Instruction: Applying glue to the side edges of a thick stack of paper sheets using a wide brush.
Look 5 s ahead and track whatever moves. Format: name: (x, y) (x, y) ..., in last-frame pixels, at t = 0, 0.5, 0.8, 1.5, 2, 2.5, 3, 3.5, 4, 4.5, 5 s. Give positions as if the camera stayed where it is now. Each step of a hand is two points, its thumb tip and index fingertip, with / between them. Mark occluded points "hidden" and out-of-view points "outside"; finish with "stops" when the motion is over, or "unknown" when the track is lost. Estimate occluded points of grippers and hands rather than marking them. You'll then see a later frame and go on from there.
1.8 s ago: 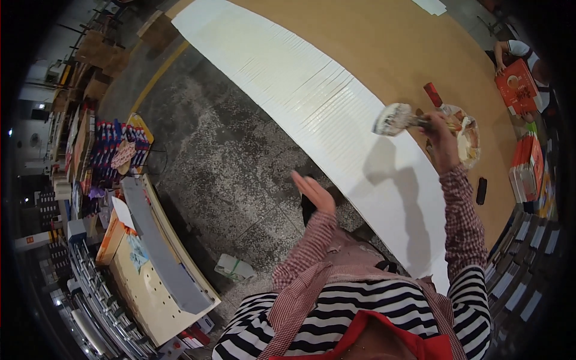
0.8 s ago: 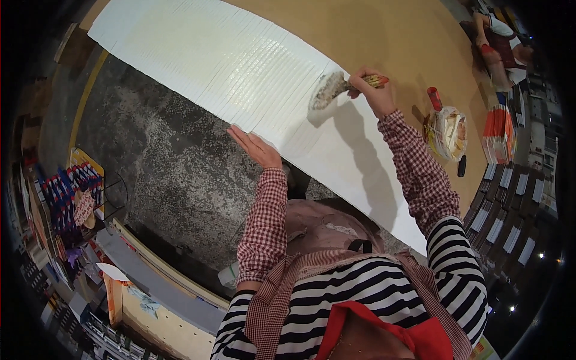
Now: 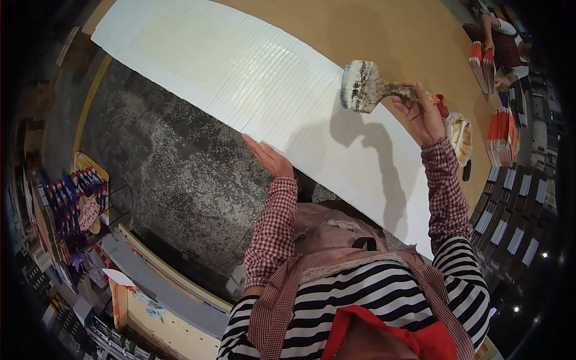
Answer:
wide glue brush: (382, 89) (324, 77) (332, 82) (345, 97) (332, 101) (360, 114) (289, 65) (306, 85) (320, 92) (494, 160) (462, 125)
left hand: (262, 143)/(244, 135) (261, 144)/(244, 136) (262, 145)/(244, 138) (262, 147)/(244, 140) (262, 148)/(245, 139) (258, 147)/(240, 138) (231, 133)/(214, 127) (233, 133)/(217, 126) (232, 133)/(216, 127) (230, 130)/(212, 125) (265, 191)/(246, 191)
right hand: (420, 84)/(403, 83) (337, 67)/(337, 74) (346, 73)/(346, 81) (349, 80)/(353, 89) (341, 87)/(347, 96) (379, 107)/(375, 110) (300, 63)/(304, 66) (309, 68)/(317, 77) (335, 83)/(337, 88) (510, 163)/(506, 160) (473, 120)/(471, 127)

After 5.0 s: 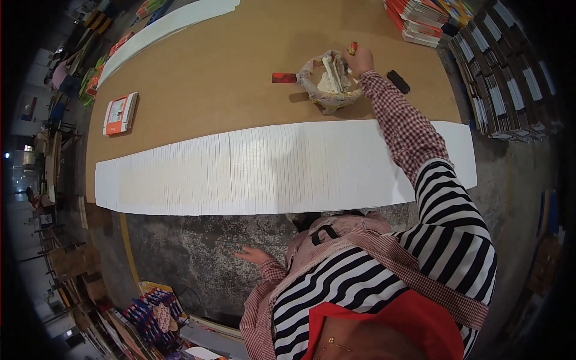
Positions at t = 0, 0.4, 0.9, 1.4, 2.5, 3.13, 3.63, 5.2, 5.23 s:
wide glue brush: (340, 67) (337, 65) (343, 63) (355, 62) (446, 162) (405, 159) (352, 164) (435, 132) (429, 128)
left hand: (240, 246)/(234, 252) (250, 258)/(243, 264) (279, 272)/(272, 278) (301, 228)/(287, 232) (304, 208)/(288, 212) (305, 209)/(289, 214) (307, 210)/(290, 216) (311, 210)/(296, 215) (312, 210)/(297, 215)
right hand: (342, 52)/(352, 56) (339, 51)/(348, 54) (349, 44)/(353, 52) (364, 42)/(365, 44) (443, 152)/(446, 153) (411, 153)/(415, 151) (363, 159)/(363, 155) (454, 124)/(447, 125) (450, 118)/(442, 120)

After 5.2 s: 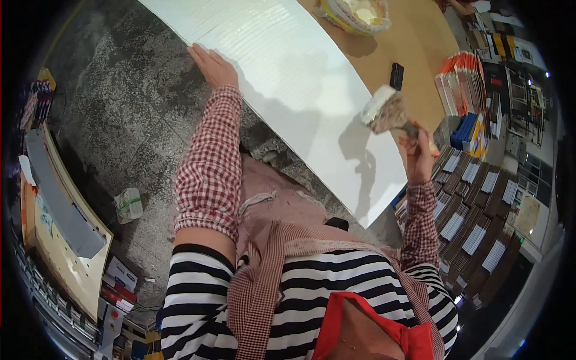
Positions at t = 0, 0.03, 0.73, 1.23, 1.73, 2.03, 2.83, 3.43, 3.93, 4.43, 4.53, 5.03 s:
wide glue brush: (397, 118) (396, 107) (320, 54) (318, 45) (318, 46) (331, 54) (348, 92) (305, 22) (266, 26) (236, 15) (247, 25) (255, 32)
right hand: (422, 132)/(413, 126) (425, 123)/(414, 116) (331, 49)/(332, 53) (332, 39)/(330, 43) (332, 40)/(329, 44) (349, 48)/(347, 55) (361, 84)/(360, 91) (318, 14)/(319, 21) (269, 23)/(278, 24) (237, 10)/(244, 9) (248, 21)/(255, 20) (259, 30)/(266, 28)

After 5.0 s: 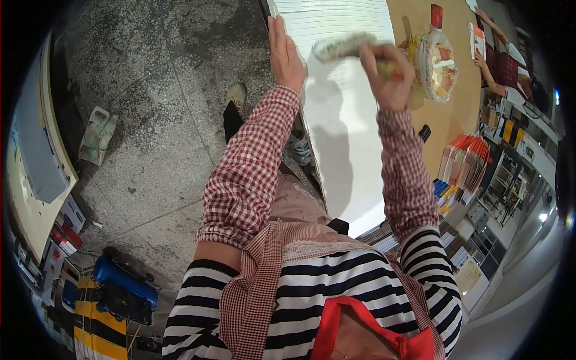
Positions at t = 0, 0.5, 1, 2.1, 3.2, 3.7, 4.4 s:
wide glue brush: (356, 50) (358, 79) (360, 102) (361, 158) (368, 198) (411, 152) (375, 156)
right hand: (361, 52)/(368, 55) (364, 84)/(370, 86) (368, 110)/(370, 113) (367, 165)/(369, 167) (373, 205)/(375, 206) (427, 166)/(421, 156) (378, 160)/(381, 162)

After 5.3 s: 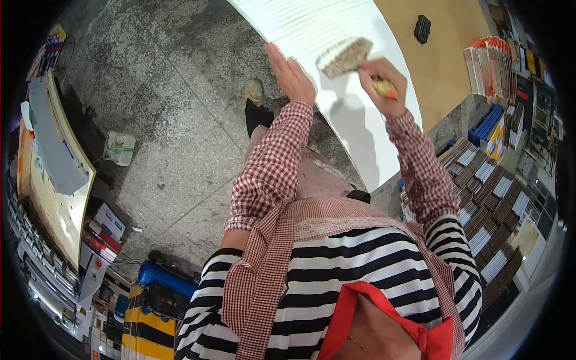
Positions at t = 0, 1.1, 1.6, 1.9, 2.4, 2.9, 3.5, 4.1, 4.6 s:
wide glue brush: (355, 62) (385, 119) (429, 53) (374, 3) (383, 24) (390, 44) (403, 59) (376, 25) (371, 53)
left hand: (291, 58)/(269, 44) (283, 55)/(263, 43) (236, 15)/(217, 14) (241, 14)/(223, 10) (242, 14)/(225, 9) stops
right hand: (362, 73)/(365, 73) (389, 126)/(393, 128) (459, 70)/(448, 58) (385, 7)/(382, 7) (397, 26)/(395, 30) (403, 45)/(401, 50) (421, 62)/(418, 64) (381, 16)/(382, 22) (376, 41)/(383, 44)

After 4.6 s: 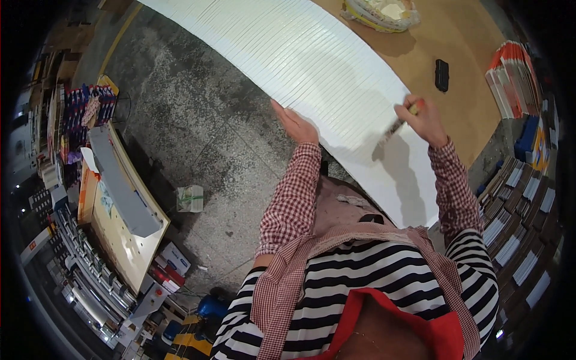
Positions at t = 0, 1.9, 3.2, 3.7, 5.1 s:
wide glue brush: (396, 126) (395, 5) hidden (446, 210) (445, 217)
left hand: (285, 109)/(272, 102) (296, 110)/(288, 102) (282, 105)/(263, 103) (378, 194)/(370, 188) (396, 216)/(406, 211)
right hand: (398, 113)/(404, 114) outside/(404, 0) (472, 42)/(465, 36) (450, 214)/(451, 214) (446, 216)/(449, 215)

